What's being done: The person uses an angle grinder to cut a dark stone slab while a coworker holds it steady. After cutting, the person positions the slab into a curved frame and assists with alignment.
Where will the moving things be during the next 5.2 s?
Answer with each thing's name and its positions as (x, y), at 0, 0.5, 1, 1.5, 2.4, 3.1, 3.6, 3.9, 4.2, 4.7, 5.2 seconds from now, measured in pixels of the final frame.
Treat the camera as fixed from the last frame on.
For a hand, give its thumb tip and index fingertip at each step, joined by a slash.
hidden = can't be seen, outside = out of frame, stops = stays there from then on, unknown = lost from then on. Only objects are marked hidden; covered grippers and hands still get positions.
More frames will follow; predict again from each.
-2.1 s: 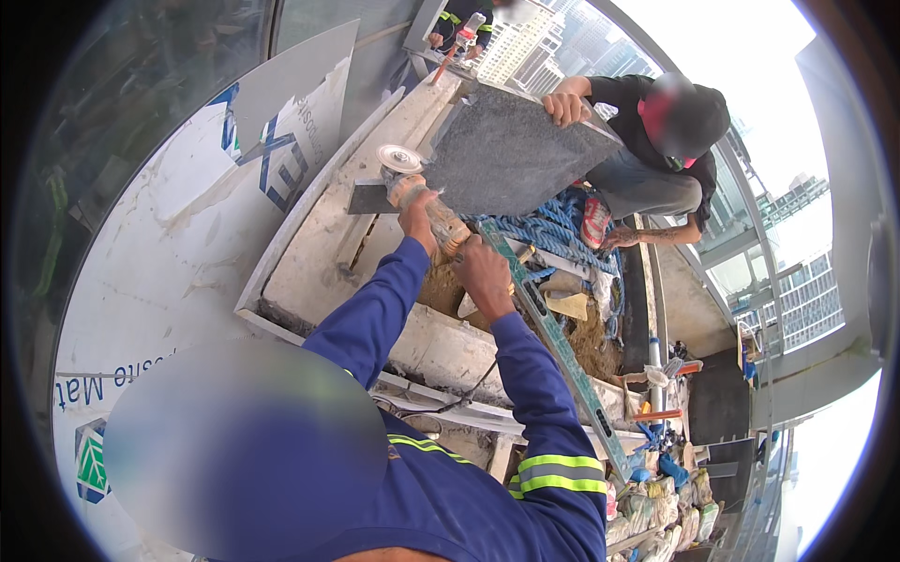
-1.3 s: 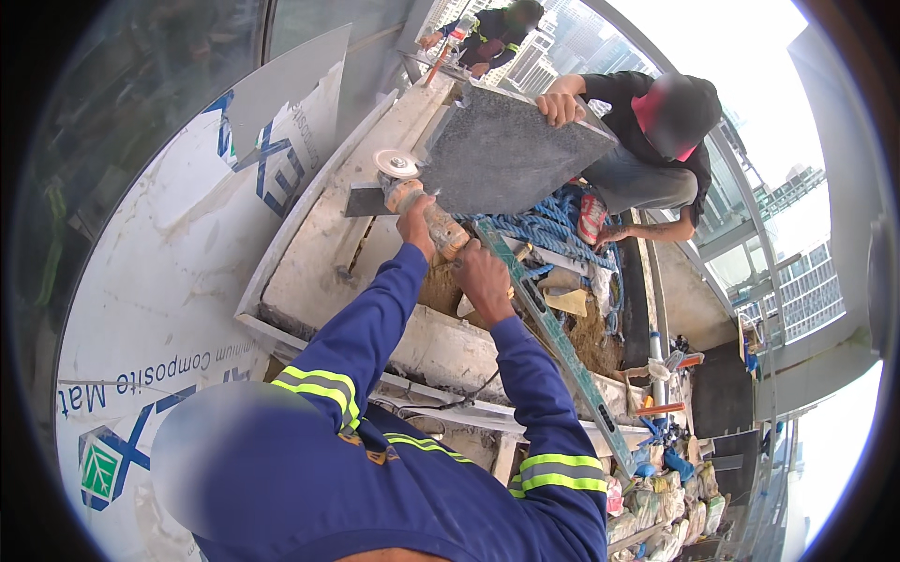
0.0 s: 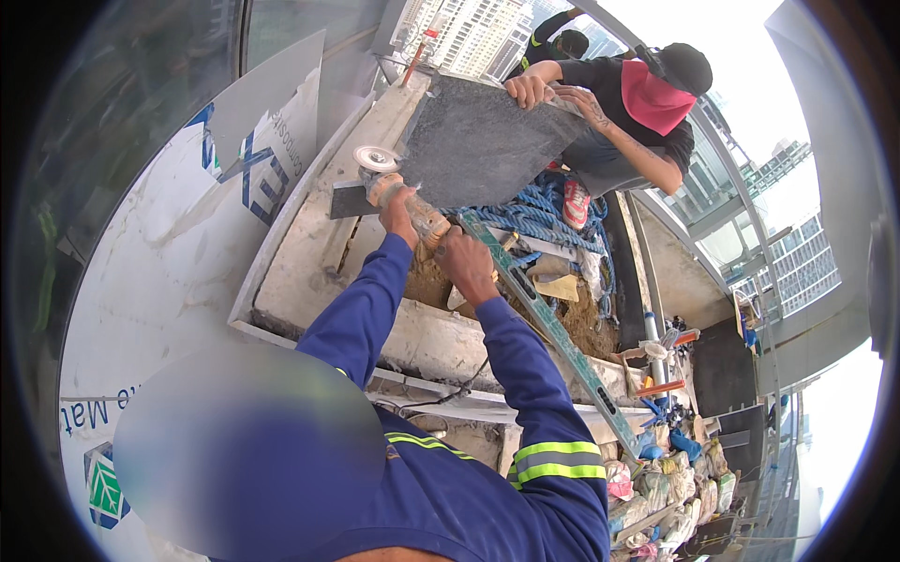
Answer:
orange angle grinder: (404, 200) (401, 204) (403, 202) (459, 270) (392, 194) (390, 198) (390, 198) (391, 194) stops
left hand: (407, 190)/(404, 191) (407, 192)/(403, 193) (411, 193)/(407, 193) (473, 260)/(466, 256) (407, 185)/(399, 185) stops

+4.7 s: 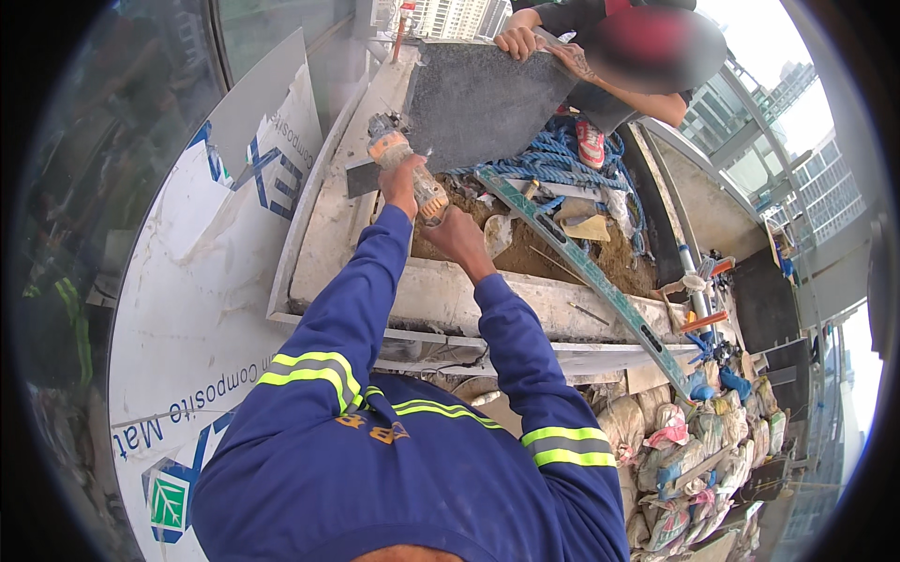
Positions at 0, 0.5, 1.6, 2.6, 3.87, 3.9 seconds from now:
right hand: (427, 233)/(446, 225) (421, 226)/(442, 221) (428, 229)/(451, 222) (439, 220)/(458, 204) stops

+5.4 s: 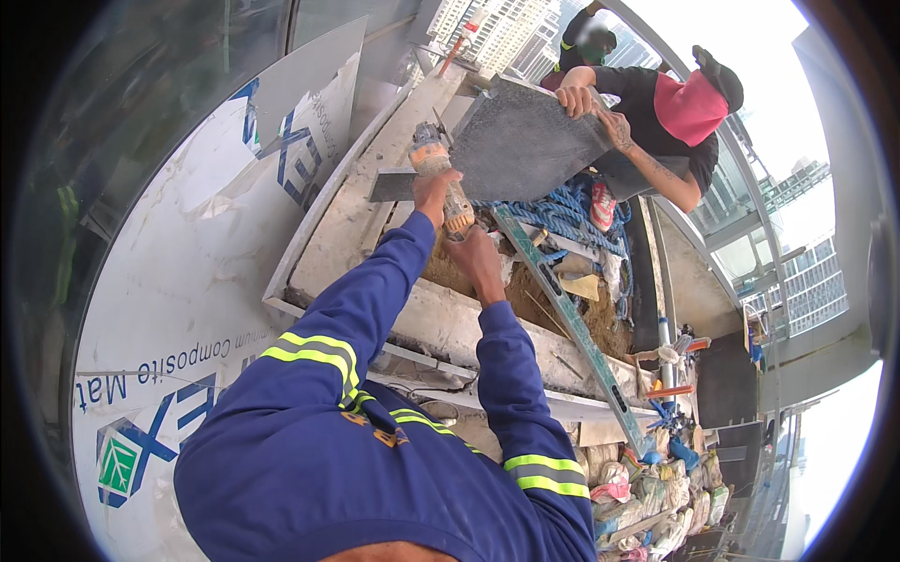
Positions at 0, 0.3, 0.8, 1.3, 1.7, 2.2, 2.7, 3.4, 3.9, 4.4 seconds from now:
right hand: (447, 245)/(469, 242) (443, 244)/(462, 242) (437, 246)/(455, 244) (440, 244)/(455, 246) (436, 249)/(453, 249) (435, 250)/(449, 246) (436, 249)/(453, 249) (435, 247)/(452, 253) (434, 246)/(450, 247) (435, 246)/(449, 246)

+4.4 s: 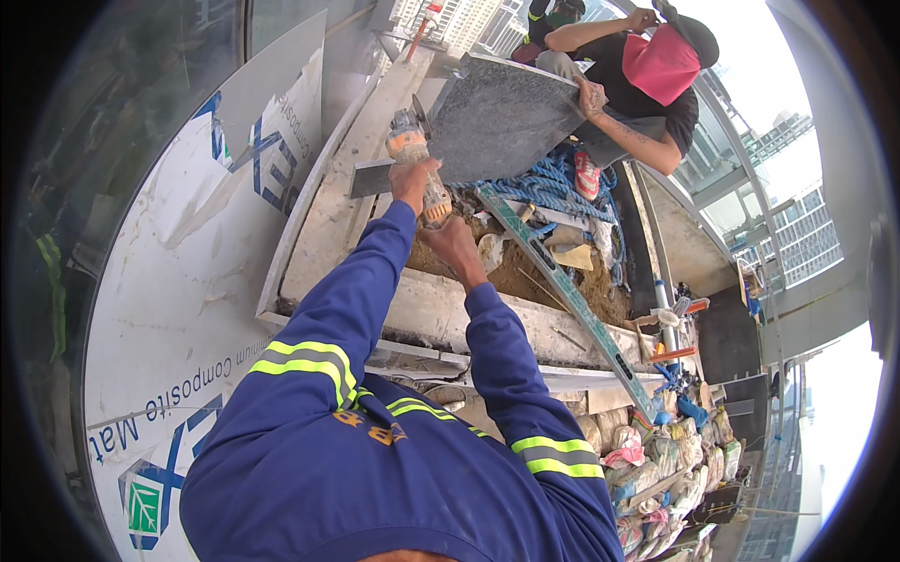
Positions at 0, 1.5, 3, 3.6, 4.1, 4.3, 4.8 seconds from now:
orange angle grinder: (419, 166) (399, 174) (426, 172) (422, 178) (430, 181) (430, 176) (426, 173)
left hand: (437, 161)/(430, 163) (412, 159)/(408, 161) (435, 159)/(435, 162) (430, 167)/(432, 171) (435, 166)/(440, 169) (435, 161)/(440, 164) (429, 160)/(436, 161)
right hand: (423, 234)/(437, 233) (424, 234)/(447, 224) (461, 225)/(478, 214) (455, 234)/(472, 224) (471, 232)/(486, 218) (471, 224)/(485, 211) (464, 221)/(479, 209)

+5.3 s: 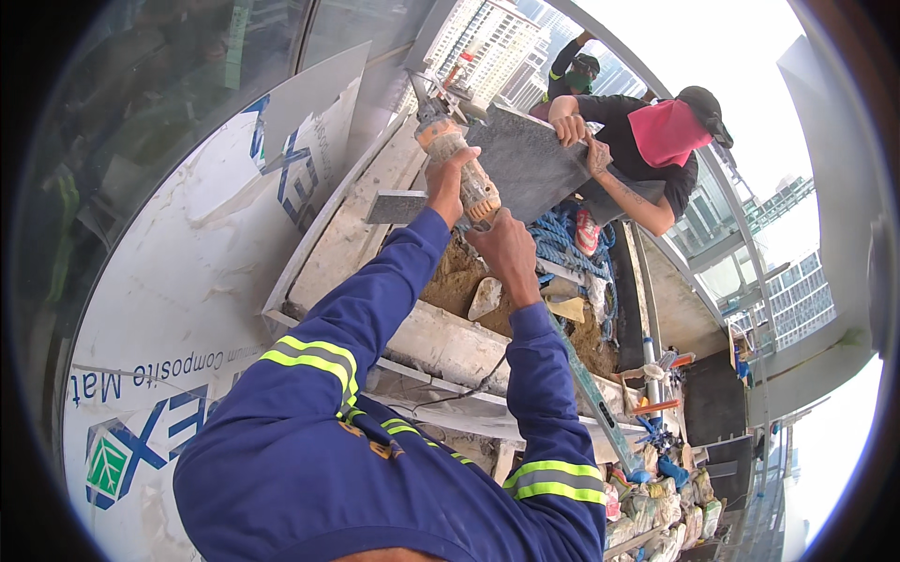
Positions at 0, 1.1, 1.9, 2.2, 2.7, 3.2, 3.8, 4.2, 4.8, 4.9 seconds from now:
orange angle grinder: (454, 157) (479, 147) (476, 140) (479, 143) (481, 152) (483, 157) (485, 158) (473, 156) (478, 141) (479, 145)
left hand: (476, 151)/(468, 153) (501, 141)/(491, 141) (498, 134)/(487, 133) (501, 138)/(492, 138) (501, 143)/(493, 142) (503, 151)/(494, 150) (502, 147)/(494, 145) (493, 145)/(482, 143) (496, 131)/(489, 132) (498, 135)/(489, 136)
right hand: (476, 231)/(499, 225) (494, 223)/(515, 221) (492, 213)/(511, 212) (497, 220)/(515, 217) (498, 227)/(519, 223) (501, 230)/(523, 227) (502, 229)/(523, 224) (495, 229)/(517, 222) (500, 212)/(521, 206) (500, 217)/(521, 210)

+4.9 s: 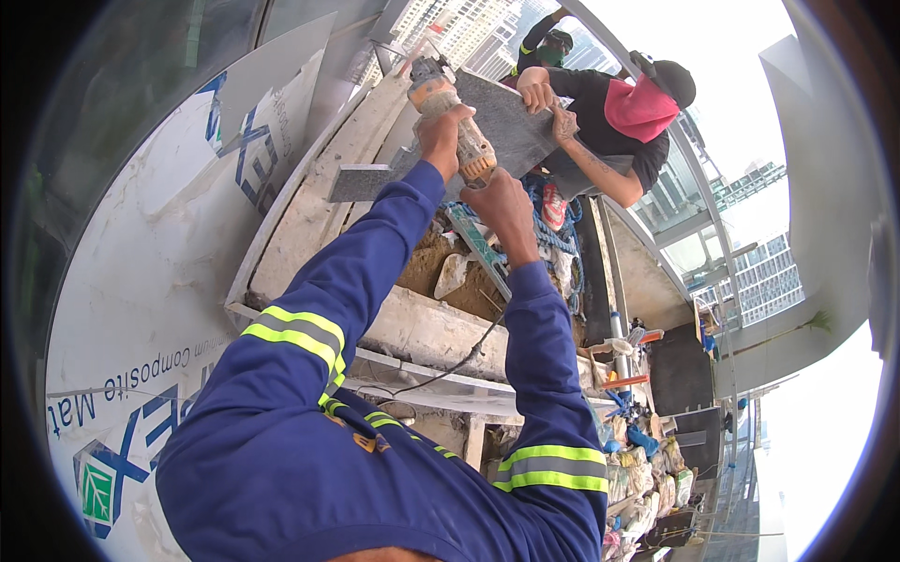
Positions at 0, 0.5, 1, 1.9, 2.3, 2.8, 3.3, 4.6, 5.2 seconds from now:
orange angle grinder: (449, 118) (451, 113) (450, 113) (450, 115) (450, 118) (445, 125) (450, 124) (442, 133) (449, 137)
left hand: (469, 108)/(460, 109) (471, 101)/(461, 102) (473, 104)/(463, 105) (472, 108)/(462, 109) (471, 112)/(463, 113) (468, 119)/(459, 119) (474, 118)/(466, 117) (451, 119)/(454, 121) (454, 124)/(461, 127)
right hand: (470, 193)/(491, 187) (469, 185)/(489, 182) (469, 187)/(488, 184) (465, 189)/(483, 186) (462, 191)/(481, 192) (461, 202)/(483, 198) (464, 201)/(482, 198) (486, 197)/(502, 188) (494, 194)/(514, 186)

